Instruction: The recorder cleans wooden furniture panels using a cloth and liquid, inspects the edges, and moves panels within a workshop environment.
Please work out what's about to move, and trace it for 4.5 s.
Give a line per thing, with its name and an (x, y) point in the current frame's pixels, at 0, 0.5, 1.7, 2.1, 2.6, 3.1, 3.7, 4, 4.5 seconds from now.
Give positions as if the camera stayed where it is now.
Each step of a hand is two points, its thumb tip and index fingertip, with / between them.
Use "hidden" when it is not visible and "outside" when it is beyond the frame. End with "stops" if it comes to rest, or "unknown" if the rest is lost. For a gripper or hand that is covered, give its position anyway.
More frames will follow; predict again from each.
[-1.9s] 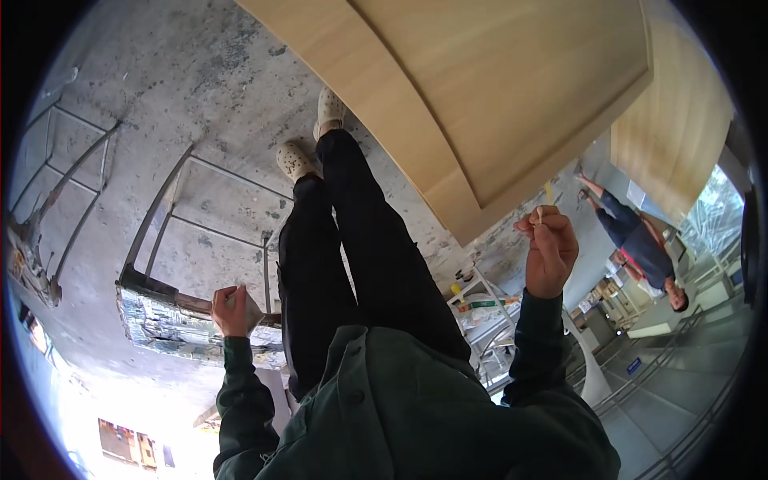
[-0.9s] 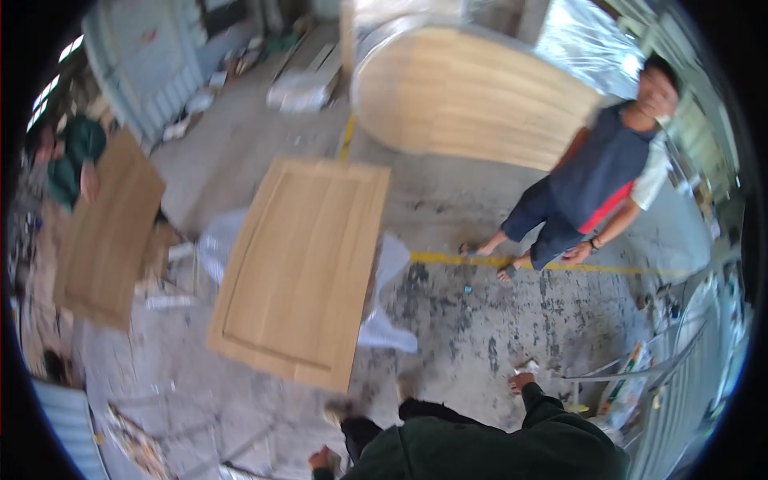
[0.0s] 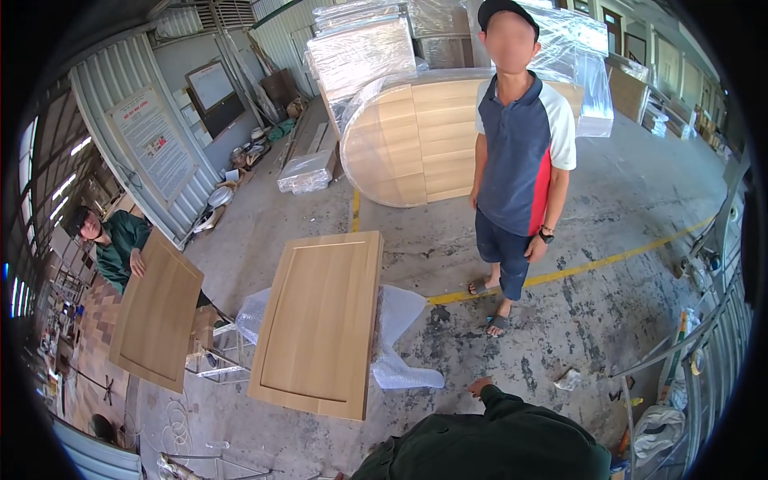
left hand: (344, 466)/(334, 461) (348, 479)/(340, 475) outside (355, 478)/(352, 476) (356, 475)/(354, 474) (361, 476)/(360, 477) (356, 469)/(352, 475) (361, 467)/(358, 470) outside
right hand: (467, 390)/(471, 392) (469, 385)/(473, 387) (476, 391)/(479, 392) (480, 392)/(480, 391) (476, 388)/(477, 390) (476, 386)/(478, 387) (473, 388)/(474, 389) (479, 382)/(480, 382) (467, 375)/(469, 375)

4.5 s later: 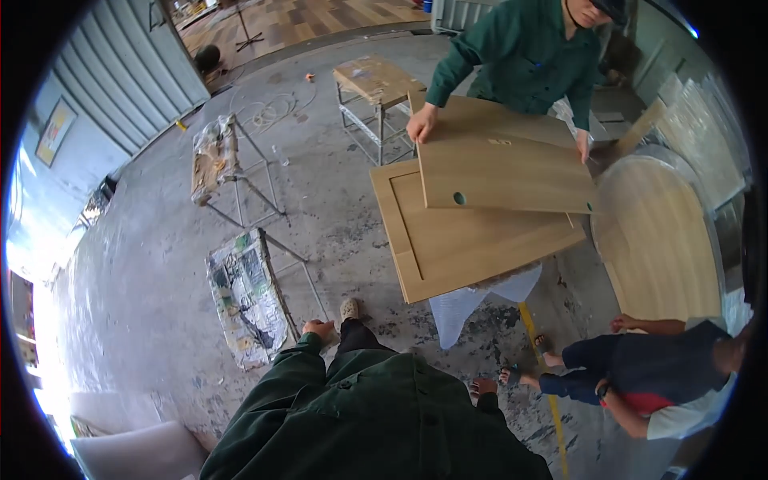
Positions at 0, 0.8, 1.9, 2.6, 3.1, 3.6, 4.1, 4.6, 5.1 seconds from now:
folded off-white cloth: (330, 337) (304, 312) (280, 350) (319, 312) (327, 281) (363, 307) (393, 330) (298, 364) (287, 361)
small thin wooden stick: hidden (402, 271) (255, 176) (252, 159) hidden hidden hidden hidden hidden
left hand: (333, 322)/(325, 327) (300, 299)/(297, 306) (266, 340)/(272, 350) (303, 315)/(314, 322) (308, 290)/(324, 296) (342, 317)/(358, 319) (388, 354)/(395, 348) (302, 378)/(306, 378) (291, 374)/(295, 377)
right hand: (475, 378)/(474, 379) (405, 273)/(406, 275) (261, 171)/(260, 174) (251, 162)/(253, 162) (267, 160)/(270, 162) (282, 194)/(285, 192) (263, 309)/(265, 307) (303, 354)/(310, 359) (281, 367)/(284, 372)

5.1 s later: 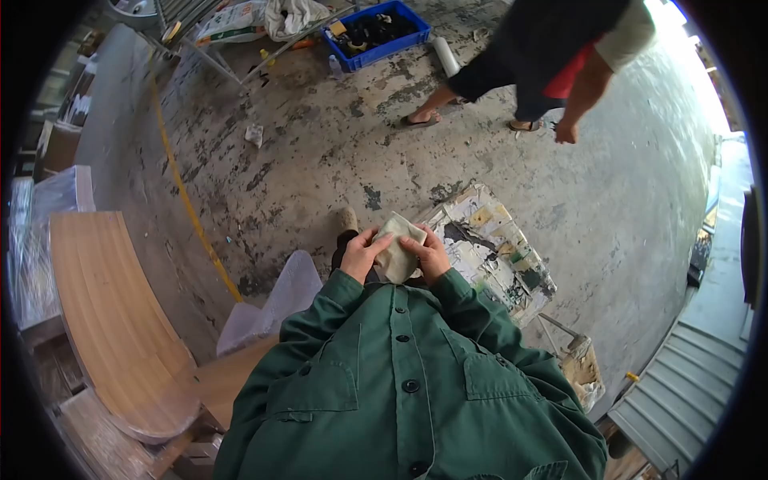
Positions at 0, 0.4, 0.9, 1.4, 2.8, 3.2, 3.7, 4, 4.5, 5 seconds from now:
folded off-white cloth: (400, 246) (347, 185) (336, 115) (395, 30) (405, 58) stops
left hand: (386, 235)/(387, 227) (336, 174)/(339, 172) (334, 104)/(342, 103) (375, 26)/(383, 37) (408, 32)/(407, 28) (402, 33)/(399, 32) (411, 34)/(406, 33) (403, 33)/(397, 30) (400, 35)/(396, 39) (400, 45)/(393, 46)
right hand: (403, 237)/(403, 226) (344, 176)/(346, 168) (337, 106)/(339, 103) (399, 18)/(396, 20) (405, 57)/(410, 63) stops

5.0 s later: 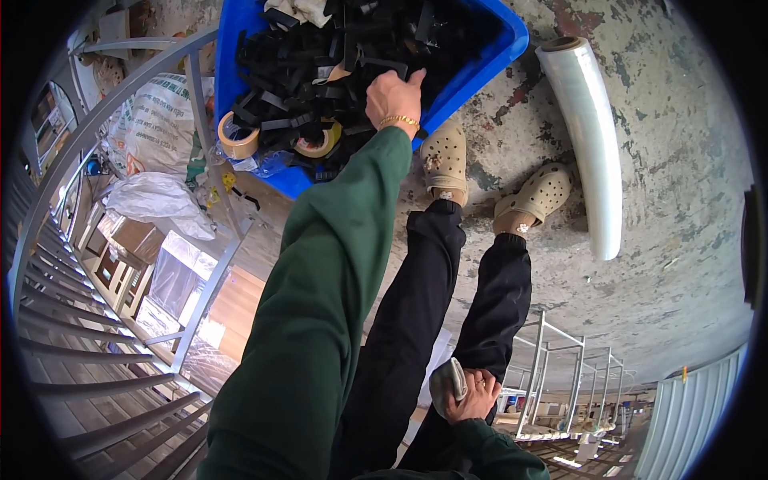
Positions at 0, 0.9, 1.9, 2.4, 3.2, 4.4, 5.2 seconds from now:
folded off-white cloth: (449, 385) (443, 381) (434, 361) (370, 363) hidden (398, 400) hidden
bunch of black plastic corner protectors: (390, 70) (355, 80) outside (463, 477) (422, 459) (425, 425) (425, 425)
left hand: (421, 76)/(401, 86) (357, 62)/(365, 61) (556, 439)/(551, 421) (482, 452)/(474, 453) (428, 447)/(431, 444) (429, 412)/(430, 408) outside
right hand: (448, 390)/(463, 373) (444, 386)/(459, 371) (441, 369)/(442, 349) (382, 371)/(368, 353) (351, 342)/(349, 335) (398, 403)/(395, 395) (424, 401)/(418, 388)

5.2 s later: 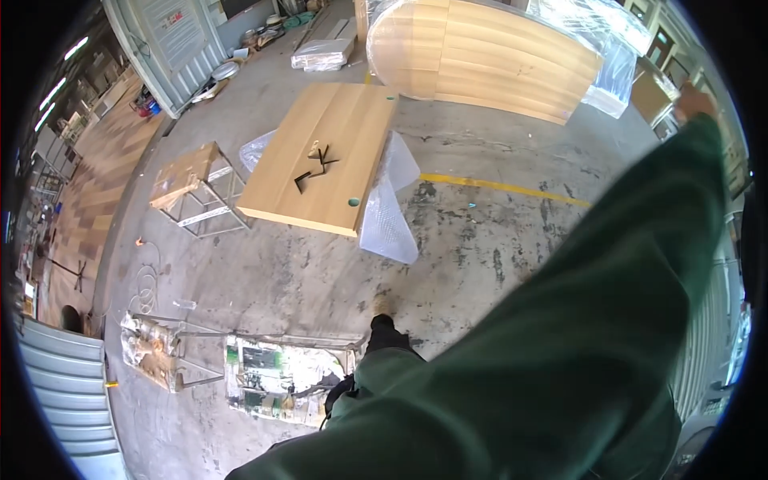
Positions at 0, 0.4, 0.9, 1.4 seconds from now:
folded off-white cloth: hidden hidden (456, 439) (549, 442)
left hand: (602, 90)/(586, 79) (687, 118)/(668, 84) (719, 230)/(713, 214) (552, 437)/(552, 429)
right hand: (479, 404)/(485, 402) (475, 414)/(481, 411) (462, 434)/(460, 432) (541, 437)/(558, 439)

